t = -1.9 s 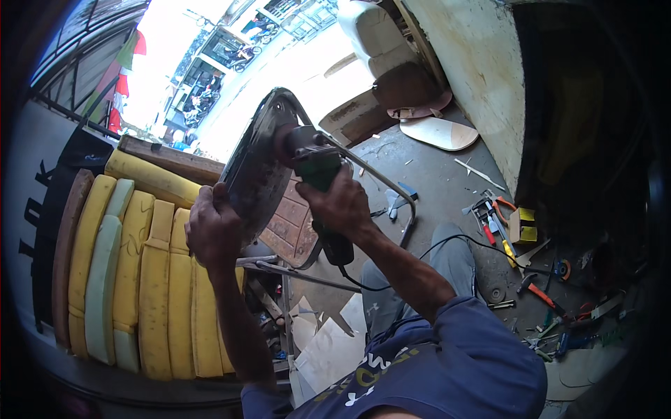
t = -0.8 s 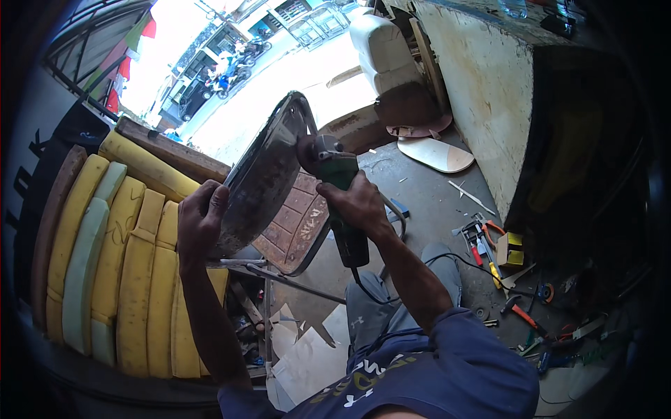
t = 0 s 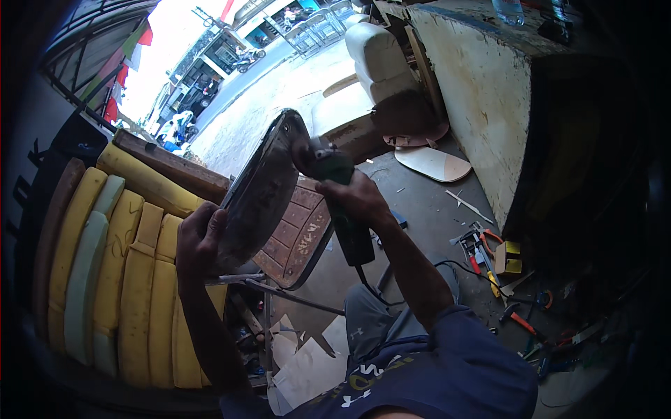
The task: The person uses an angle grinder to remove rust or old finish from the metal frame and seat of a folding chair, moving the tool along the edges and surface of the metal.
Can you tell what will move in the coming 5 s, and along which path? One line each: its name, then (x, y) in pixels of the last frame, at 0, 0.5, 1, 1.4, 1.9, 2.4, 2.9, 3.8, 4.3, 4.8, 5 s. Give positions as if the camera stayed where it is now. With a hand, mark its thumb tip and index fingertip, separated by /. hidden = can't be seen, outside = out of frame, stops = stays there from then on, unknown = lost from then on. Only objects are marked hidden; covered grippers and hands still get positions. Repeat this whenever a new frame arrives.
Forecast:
green angle grinder: (334, 176) (328, 164) (322, 183) (313, 198) (326, 198) (321, 203) (319, 195) (317, 208) (322, 201) (316, 236) (312, 249)
metal folding chair: (264, 207) (264, 208) (259, 212) (253, 216) (257, 213) (254, 217) (258, 213) (252, 215) stops
left hand: (223, 210)/(219, 223) (221, 213)/(219, 223) (197, 231)/(212, 237) (184, 232)/(205, 240) (187, 234)/(204, 237) (186, 234)/(203, 245) (185, 237)/(202, 246) (178, 241)/(194, 241) (178, 241)/(192, 249) (179, 235)/(194, 243) (179, 233)/(197, 243)
right hand: (323, 185)/(334, 183) (316, 175)/(323, 174) (309, 198)/(329, 189) (298, 219)/(327, 201) (307, 217)/(336, 206) (305, 215)/(333, 206) (307, 205)/(317, 201) (303, 219)/(328, 210) (307, 211)/(332, 207) (300, 248)/(325, 239) (296, 261)/(322, 250)

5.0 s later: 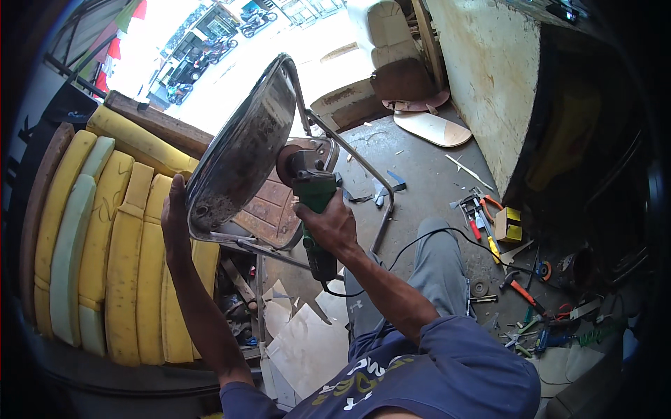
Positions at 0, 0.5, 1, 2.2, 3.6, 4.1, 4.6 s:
green angle grinder: (316, 196) (303, 221) (311, 211) (324, 199) (333, 207) (333, 204) (336, 199)
metal folding chair: (254, 159) (251, 162) (251, 160) (265, 147) (301, 123) (301, 117) (304, 115)
left hand: (172, 175)/(192, 189) (174, 171)/(200, 181) (178, 175)/(204, 187) (209, 169)/(215, 177) (282, 75)/(277, 84) stops
right hand: (299, 207)/(325, 199) (288, 236)/(317, 222) (294, 223)/(318, 211) (309, 209)/(325, 197) (314, 220)/(343, 204) (316, 220)/(343, 202) (321, 210)/(347, 193)

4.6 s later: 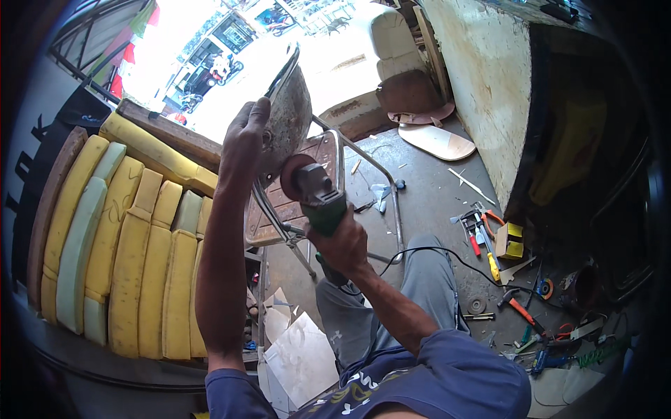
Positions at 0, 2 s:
green angle grinder: (325, 214) (320, 194)
metal folding chair: (288, 134) (286, 116)
left hand: (260, 97)/(267, 102) (221, 111)/(257, 103)
right hand: (309, 224)/(337, 208) (299, 211)/(333, 188)

